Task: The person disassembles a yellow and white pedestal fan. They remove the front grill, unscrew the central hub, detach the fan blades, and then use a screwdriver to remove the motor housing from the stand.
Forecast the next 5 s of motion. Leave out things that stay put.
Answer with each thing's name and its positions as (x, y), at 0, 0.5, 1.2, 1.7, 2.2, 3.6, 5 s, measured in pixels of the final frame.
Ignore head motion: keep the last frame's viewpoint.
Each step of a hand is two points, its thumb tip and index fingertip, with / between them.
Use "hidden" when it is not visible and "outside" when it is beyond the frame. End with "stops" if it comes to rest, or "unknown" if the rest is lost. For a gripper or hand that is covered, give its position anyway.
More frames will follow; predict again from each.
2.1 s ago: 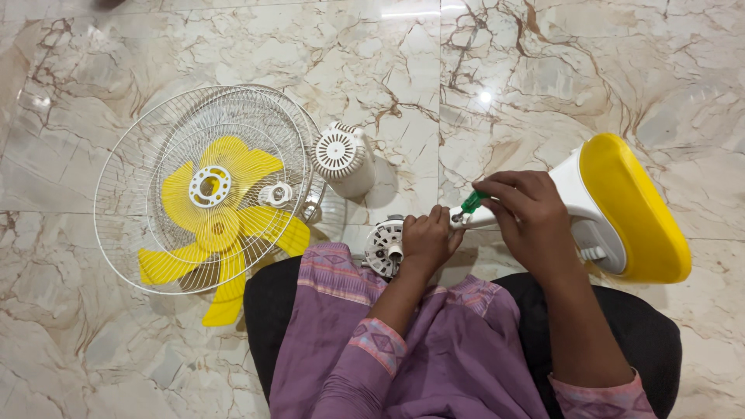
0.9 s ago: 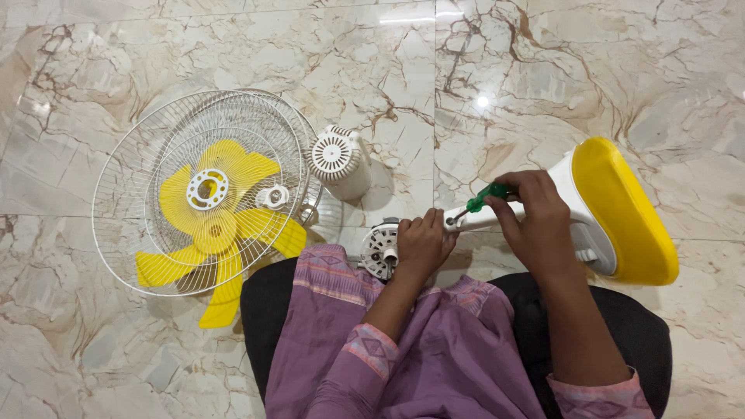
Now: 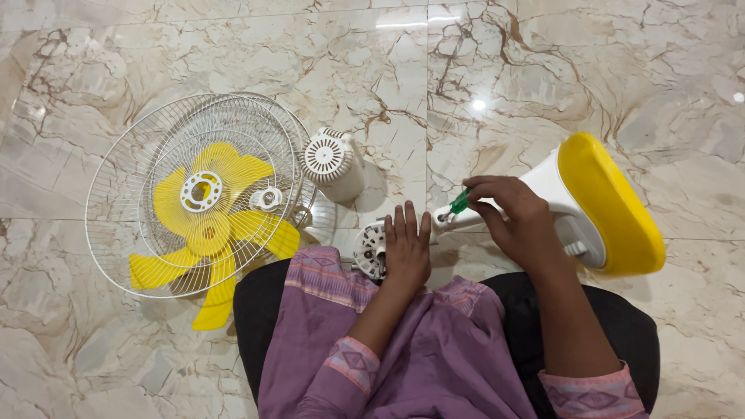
green-handled screwdriver: (461, 203) (450, 194) (454, 201) (472, 198) (470, 209) (461, 194) (460, 182)
yellow and white fan stand with motor: (544, 200) (539, 181) (549, 197) (540, 179) (543, 191) (543, 175) (545, 179)
left hand: (421, 245)/(424, 211) (420, 236)/(425, 194) (431, 244)/(432, 211) (428, 235)/(429, 205) (434, 244)/(431, 213) (397, 238)/(378, 207) (447, 225)/(429, 200)
right hand: (474, 204)/(474, 195) (459, 190)/(458, 182) (452, 210)/(460, 201) (476, 204)/(485, 185) (478, 213)/(485, 197) (469, 208)/(474, 191) (462, 182)/(464, 163)

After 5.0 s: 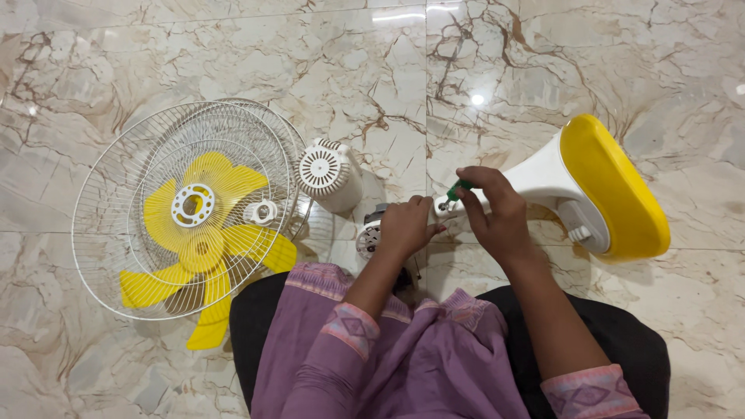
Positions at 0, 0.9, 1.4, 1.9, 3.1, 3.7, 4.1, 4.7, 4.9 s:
right hand: (460, 191)/(462, 171) (445, 197)/(438, 183) (459, 189)/(452, 174) (468, 187)/(457, 174) (448, 201)/(447, 187) (463, 186)/(452, 173) (465, 187)/(459, 170) (469, 189)/(454, 171) (466, 183)/(459, 165)

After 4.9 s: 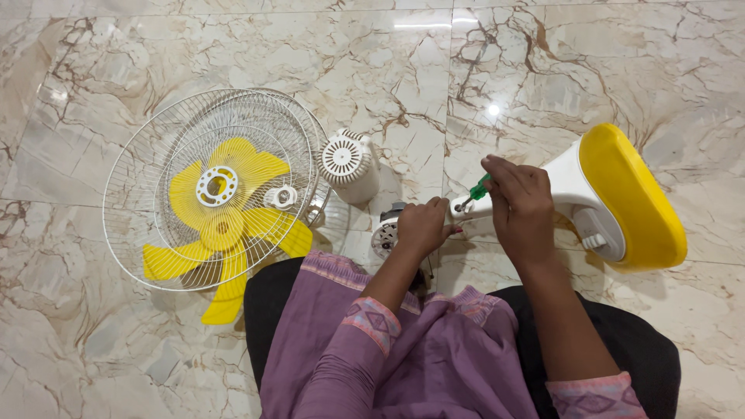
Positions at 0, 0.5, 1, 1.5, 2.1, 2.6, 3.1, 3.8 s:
green-handled screwdriver: (478, 191) (464, 206) (463, 200) (471, 194) (467, 192) (462, 198) (468, 192) (462, 198)
left hand: (461, 232)/(443, 206) (463, 230)/(452, 200) (465, 205)/(462, 199) (471, 208)/(461, 199) (463, 207)/(461, 198) (468, 211)/(458, 196) (445, 233)/(443, 206) (446, 235)/(442, 204)
right hand: (488, 183)/(483, 164) (472, 202)/(456, 190) (475, 201)/(457, 187) (480, 190)/(474, 172) (482, 192)/(466, 173) (472, 195)/(465, 184) (479, 191)/(469, 174) (469, 198)/(462, 184)

